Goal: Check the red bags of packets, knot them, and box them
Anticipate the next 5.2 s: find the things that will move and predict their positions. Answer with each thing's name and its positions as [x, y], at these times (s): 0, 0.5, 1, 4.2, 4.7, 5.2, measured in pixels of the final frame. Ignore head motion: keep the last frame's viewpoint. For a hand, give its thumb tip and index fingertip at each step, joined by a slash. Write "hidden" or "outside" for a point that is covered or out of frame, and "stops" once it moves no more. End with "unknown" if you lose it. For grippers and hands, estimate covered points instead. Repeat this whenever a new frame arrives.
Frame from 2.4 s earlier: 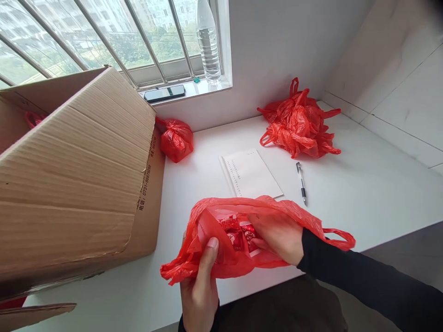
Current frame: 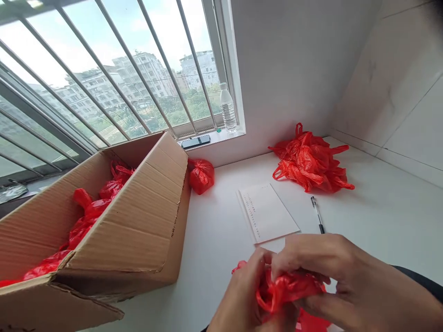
red plastic bag of packets: [284, 290] [277, 281] [270, 285] [136, 190] stops
right hand: [296, 290]/[275, 286] [284, 282]/[276, 270] [282, 283]/[277, 282] unknown

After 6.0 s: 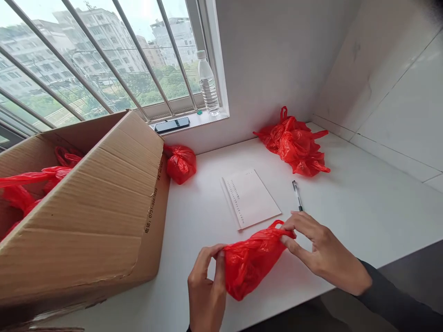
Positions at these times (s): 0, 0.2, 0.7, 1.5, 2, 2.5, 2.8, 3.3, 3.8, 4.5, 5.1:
red plastic bag of packets: [251, 261] [251, 248] [255, 248] [245, 262] [256, 258] [252, 251] [252, 254] [248, 262] [247, 263] [253, 262] [253, 259]
left hand: [225, 254]/[227, 248] [230, 259]/[221, 238] [207, 254]/[204, 252] [230, 273]/[212, 248] [240, 268]/[223, 275] [226, 253]/[224, 245] [225, 247]/[227, 264] [216, 245]/[221, 251] [211, 246]/[222, 248] [216, 249]/[228, 247] [217, 250]/[226, 245]
right hand: [284, 239]/[283, 241] [287, 244]/[276, 226] [307, 245]/[309, 228] [264, 241]/[255, 206] [261, 262]/[249, 253] [261, 257]/[240, 238] [265, 254]/[251, 255] [274, 260]/[266, 268] [264, 258]/[254, 257] [282, 253]/[274, 258] [262, 238]/[272, 250]

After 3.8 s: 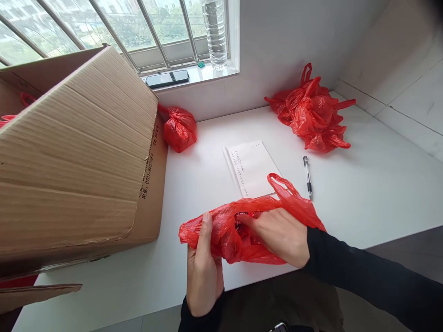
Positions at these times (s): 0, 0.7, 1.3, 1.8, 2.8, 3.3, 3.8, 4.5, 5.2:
red plastic bag of packets: [246, 231] [252, 232] [253, 229] [259, 226] [255, 229] [251, 233] [255, 235] [255, 232] [257, 230]
left hand: [211, 215]/[223, 217] [217, 217]/[230, 217] [218, 219]/[228, 214] [223, 217]/[234, 213] [222, 217]/[233, 216] [217, 219]/[230, 218] [220, 217]/[232, 218] [217, 216]/[228, 212] [221, 218]/[229, 209]
right hand: [264, 228]/[253, 227] [283, 225]/[274, 228] [265, 209]/[274, 222] [285, 218]/[280, 225] [266, 222]/[264, 219] [270, 241]/[262, 241] [284, 238]/[275, 239] [266, 234]/[254, 229] [282, 233]/[268, 230]

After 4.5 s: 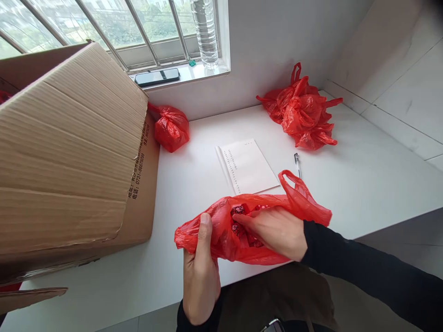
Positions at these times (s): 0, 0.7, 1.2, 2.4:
right hand: [257, 230]/[246, 226] [273, 229]/[259, 227] [261, 227]/[247, 216] [251, 220]/[256, 222]

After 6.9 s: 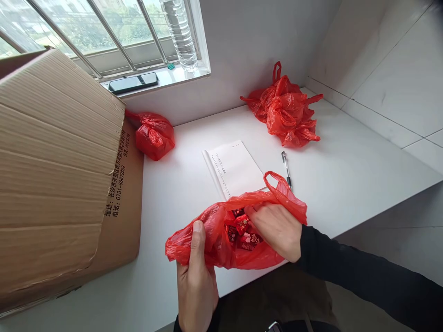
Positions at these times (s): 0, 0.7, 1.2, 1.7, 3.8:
red plastic bag of packets: [239, 231] [234, 233] [234, 234] [226, 241] [220, 247]
left hand: [200, 220]/[210, 217] [195, 222]/[206, 222] [191, 223]/[204, 219] [187, 229]/[198, 233] [189, 232]/[197, 239]
right hand: [263, 221]/[254, 222] [242, 232]/[234, 229] [240, 233]/[234, 233] [236, 236]/[226, 235] unknown

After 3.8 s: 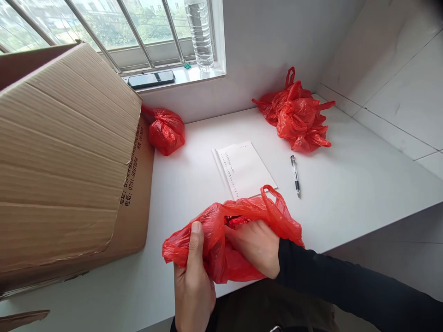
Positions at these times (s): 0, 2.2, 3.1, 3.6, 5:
red plastic bag of packets: [232, 240] [252, 239] [242, 237] [240, 240] [253, 233]
left hand: [203, 222]/[208, 231] [206, 236]/[206, 221] [204, 233]/[206, 215] [205, 231]/[209, 213] [216, 228]/[218, 211]

